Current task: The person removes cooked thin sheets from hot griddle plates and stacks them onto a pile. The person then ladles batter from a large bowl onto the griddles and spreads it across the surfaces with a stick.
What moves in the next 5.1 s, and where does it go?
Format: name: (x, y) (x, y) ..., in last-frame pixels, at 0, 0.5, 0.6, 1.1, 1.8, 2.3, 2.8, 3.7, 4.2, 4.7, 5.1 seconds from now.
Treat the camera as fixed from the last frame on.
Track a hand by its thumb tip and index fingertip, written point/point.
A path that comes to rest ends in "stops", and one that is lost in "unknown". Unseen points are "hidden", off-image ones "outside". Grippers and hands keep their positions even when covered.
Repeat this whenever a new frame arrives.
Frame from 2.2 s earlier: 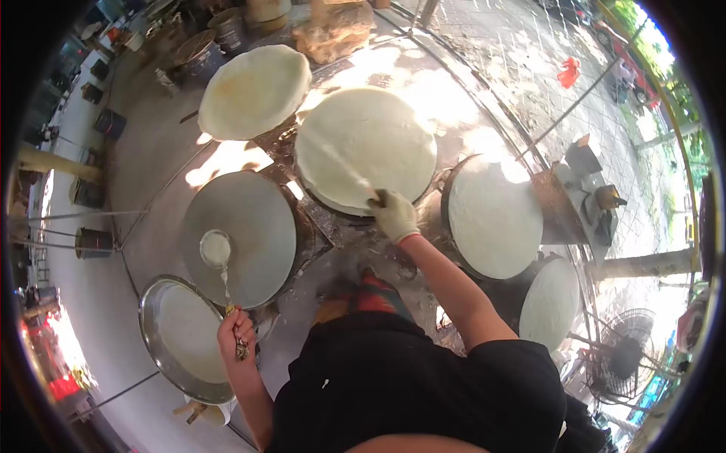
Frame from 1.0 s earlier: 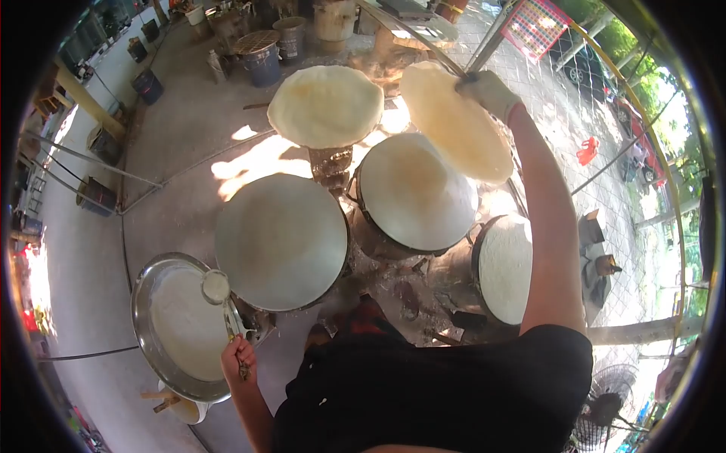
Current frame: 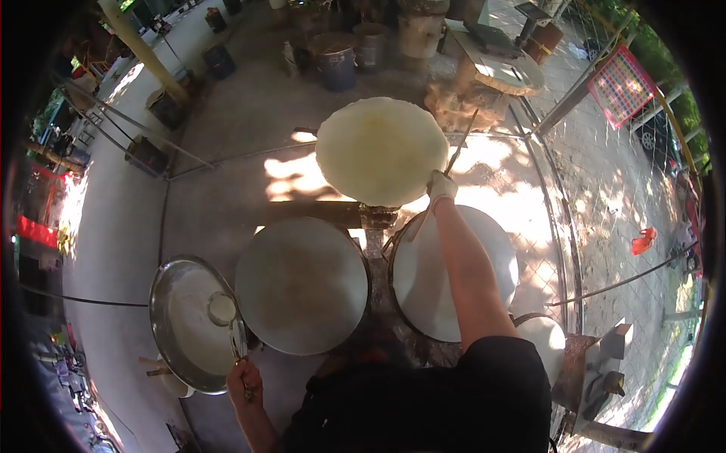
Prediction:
metal ladle: (233, 334) (191, 347) (180, 358) (192, 351) (77, 348) (226, 408) (454, 395) (481, 250) (459, 233) (430, 243) (408, 265)
long wooden spreading stick: (446, 172) (307, 273) (256, 314) (205, 346) (107, 354) (259, 376) (453, 390) (480, 324) (492, 316) (476, 289) (478, 291)
left hand: (240, 361)/(245, 359) (199, 370)/(206, 371) (192, 378)/(198, 381) (204, 373)/(206, 373) (102, 374)/(100, 373) (232, 421)/(225, 426) (424, 420)/(416, 421) (447, 267)/(446, 260) (417, 256)/(427, 238) (374, 261)/(396, 244) (351, 295)/(374, 277)
right hand: (435, 172)/(434, 173) (307, 286)/(303, 278) (263, 328)/(261, 326) (205, 343)/(216, 350) (112, 363)/(110, 357) (269, 391)/(272, 377) (453, 414)/(458, 400) (470, 333)/(474, 329) (489, 323)/(488, 315) (474, 302)/(473, 294) (479, 305)/(473, 299)

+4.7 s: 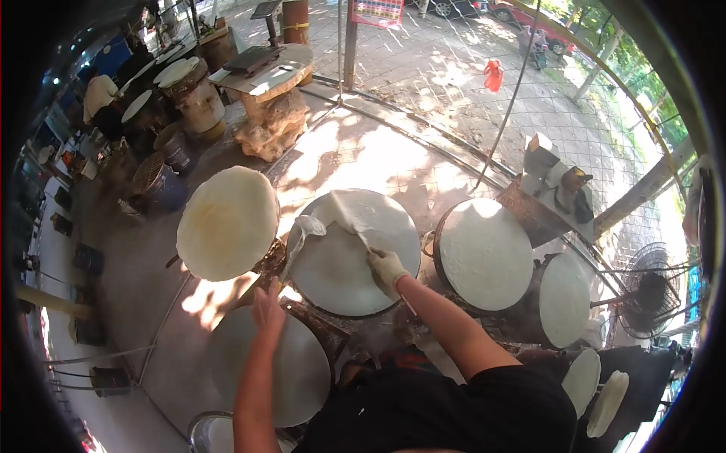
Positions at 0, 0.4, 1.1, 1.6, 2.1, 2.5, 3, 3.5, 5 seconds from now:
metal ladle: (295, 254) (297, 283) (284, 306) (359, 333) (368, 336) (330, 369) (243, 428) (257, 439) (351, 388)
long wooden spreading stick: (368, 247) (361, 249) (363, 254) (380, 267) (399, 242) (404, 312) (327, 351) (381, 346) (438, 293)
left hand: (274, 303)/(274, 278) (283, 338)/(283, 313) (320, 345)/(312, 344) (378, 379)/(369, 374) (387, 380)/(375, 373) (345, 399)/(336, 392) outside/(277, 451) outside (364, 420)/(366, 412)
right hand: (374, 257)/(371, 252) (371, 256)/(366, 257) (377, 255)/(380, 262) (390, 260)/(398, 265) (410, 244)/(414, 251) (417, 330)/(412, 330) (328, 363)/(331, 355) (376, 354)/(376, 348) (432, 298)/(428, 291)

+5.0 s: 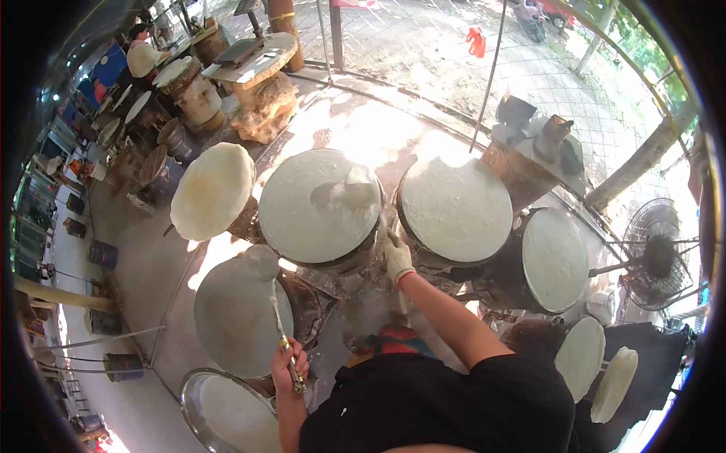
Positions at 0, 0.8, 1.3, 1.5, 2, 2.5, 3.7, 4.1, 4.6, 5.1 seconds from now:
metal ladle: (276, 311) (319, 295) (308, 250) (313, 245) (290, 278) (234, 310) (186, 337) (193, 358) (190, 379) (213, 398)
long wooden spreading stick: (388, 236) (359, 209) (378, 231) (352, 250) (360, 247) (291, 288) (242, 315) (230, 318) (227, 338) (234, 312)
left hand: (287, 348)/(291, 340) (326, 324)/(330, 321) (331, 276)/(327, 279) (332, 264)/(331, 267) (300, 307)/(304, 305) (256, 335)/(254, 333) (198, 371)/(188, 357) (204, 399)/(195, 383) (220, 408)/(210, 402) (239, 410)/(239, 407)
right hand: (380, 239)/(379, 234) (368, 212)/(365, 212) (382, 243)/(381, 248) (362, 257)/(357, 255) (366, 255)/(362, 249) (304, 302)/(299, 291) (247, 324)/(250, 318) (238, 327)/(239, 319) (236, 337)/(240, 337) (232, 317)/(237, 317)

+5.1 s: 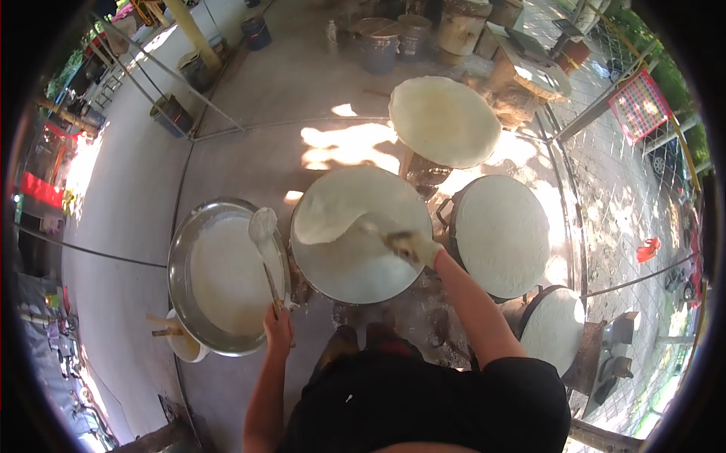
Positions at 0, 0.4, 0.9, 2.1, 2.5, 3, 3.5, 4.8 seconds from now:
metal ladle: (269, 272) (297, 294) (318, 321) (193, 362) (206, 373) (277, 384) (339, 380) (327, 355)
long wooden spreading stick: (391, 239) (404, 237) (394, 250) (301, 330) (334, 333) (404, 322) (399, 344) (412, 287)
left hand: (285, 310)/(286, 305) (307, 333)/(301, 326) (322, 373)/(317, 362) (211, 399)/(214, 392) (221, 408)/(224, 403) (289, 417)/(292, 413) (342, 419)/(345, 410) (325, 391)/(328, 385)
right hand: (386, 241)/(385, 243) (399, 238)/(399, 242) (392, 253)/(394, 258) (299, 334)/(303, 328) (331, 346)/(334, 341) (403, 336)/(400, 335) (410, 354)/(408, 348) (414, 297)/(411, 288)

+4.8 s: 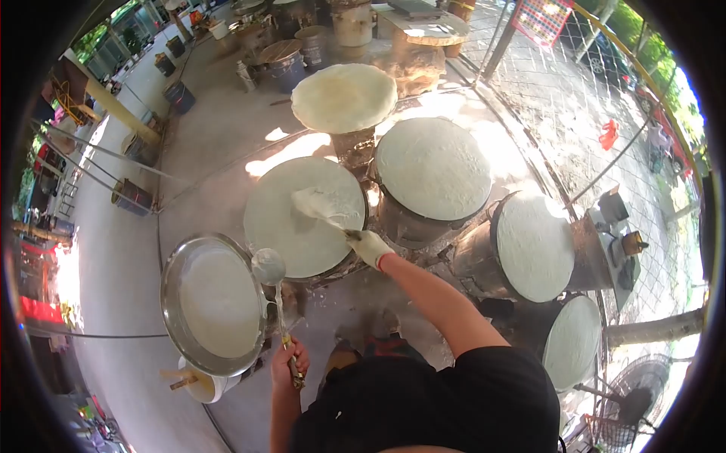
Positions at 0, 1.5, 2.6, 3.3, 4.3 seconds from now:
metal ladle: (280, 308) (255, 324) (502, 425) outside outside
long wooden spreading stick: (346, 231) (352, 246) outside outside hidden
left hand: (290, 345)/(293, 340) (264, 349)/(266, 353) (481, 435)/(480, 437) outside outside
right hand: (349, 238)/(347, 234) (352, 258)/(354, 247) outside outside unknown

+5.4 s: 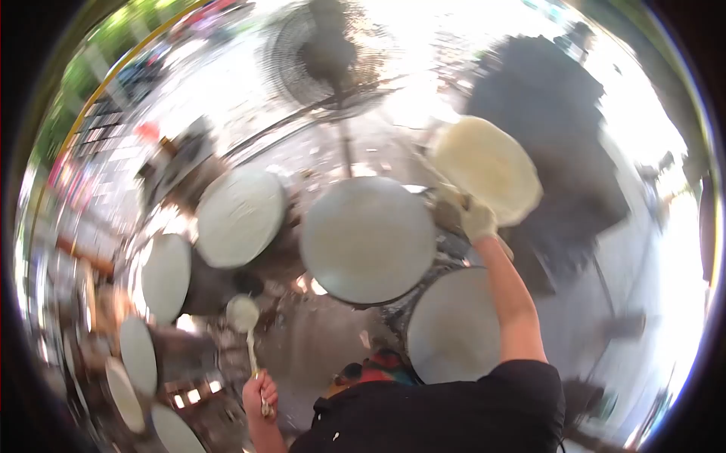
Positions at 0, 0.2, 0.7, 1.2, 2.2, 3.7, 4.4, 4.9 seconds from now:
metal ladle: (251, 349) (218, 391) outside outside outside (500, 349) (489, 302) (459, 304)
long wooden spreading stick: (451, 190) (335, 252) outside outside outside (488, 398) (487, 378) (489, 361)
left hand: (259, 374)/(263, 372) (236, 412)/(241, 410) outside outside outside (465, 368)/(468, 360) (450, 322)/(452, 314) (404, 312)/(427, 303)
right hand: (465, 205)/(465, 199) (351, 268)/(347, 249) outside outside outside (470, 412)/(477, 409) (480, 382)/(485, 377) (484, 375)/(483, 369)

